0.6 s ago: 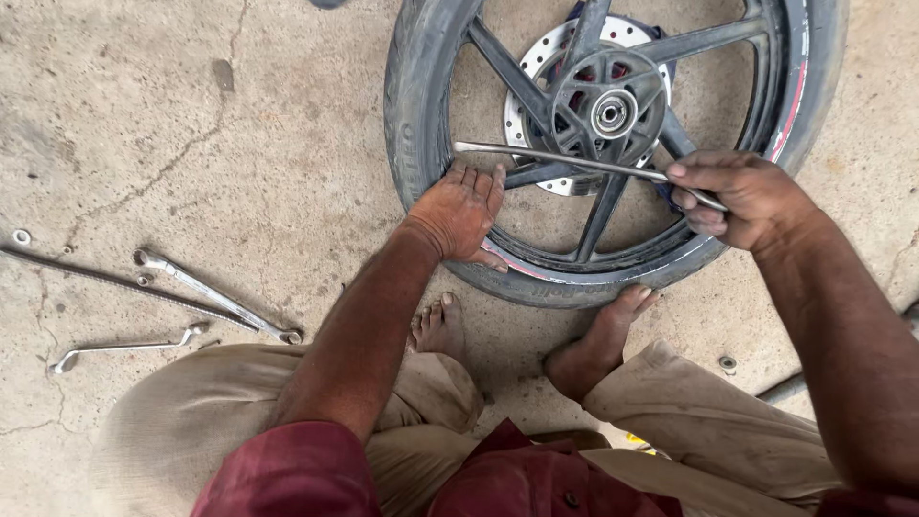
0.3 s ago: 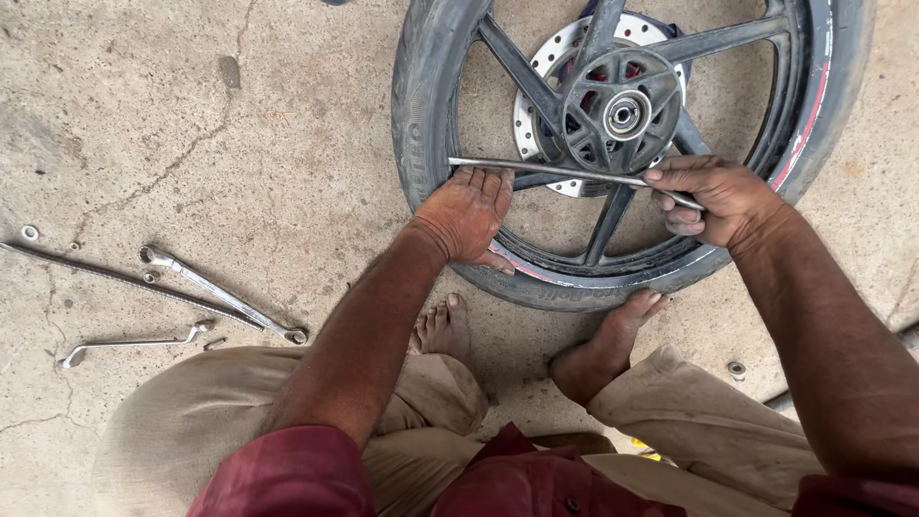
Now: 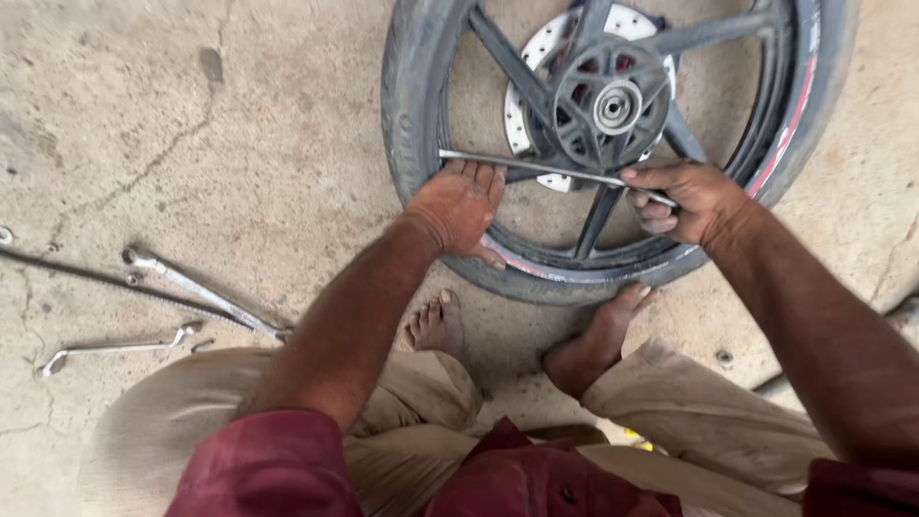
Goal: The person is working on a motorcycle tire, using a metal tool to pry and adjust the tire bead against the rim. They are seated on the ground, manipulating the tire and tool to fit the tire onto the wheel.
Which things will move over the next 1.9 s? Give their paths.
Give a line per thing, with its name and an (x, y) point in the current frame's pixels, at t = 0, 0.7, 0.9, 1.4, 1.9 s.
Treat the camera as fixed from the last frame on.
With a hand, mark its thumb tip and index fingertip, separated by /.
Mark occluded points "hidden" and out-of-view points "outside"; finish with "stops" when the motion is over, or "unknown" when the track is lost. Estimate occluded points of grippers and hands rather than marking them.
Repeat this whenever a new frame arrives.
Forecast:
right hand: (634, 176)/(635, 185) (654, 183)/(655, 190) stops

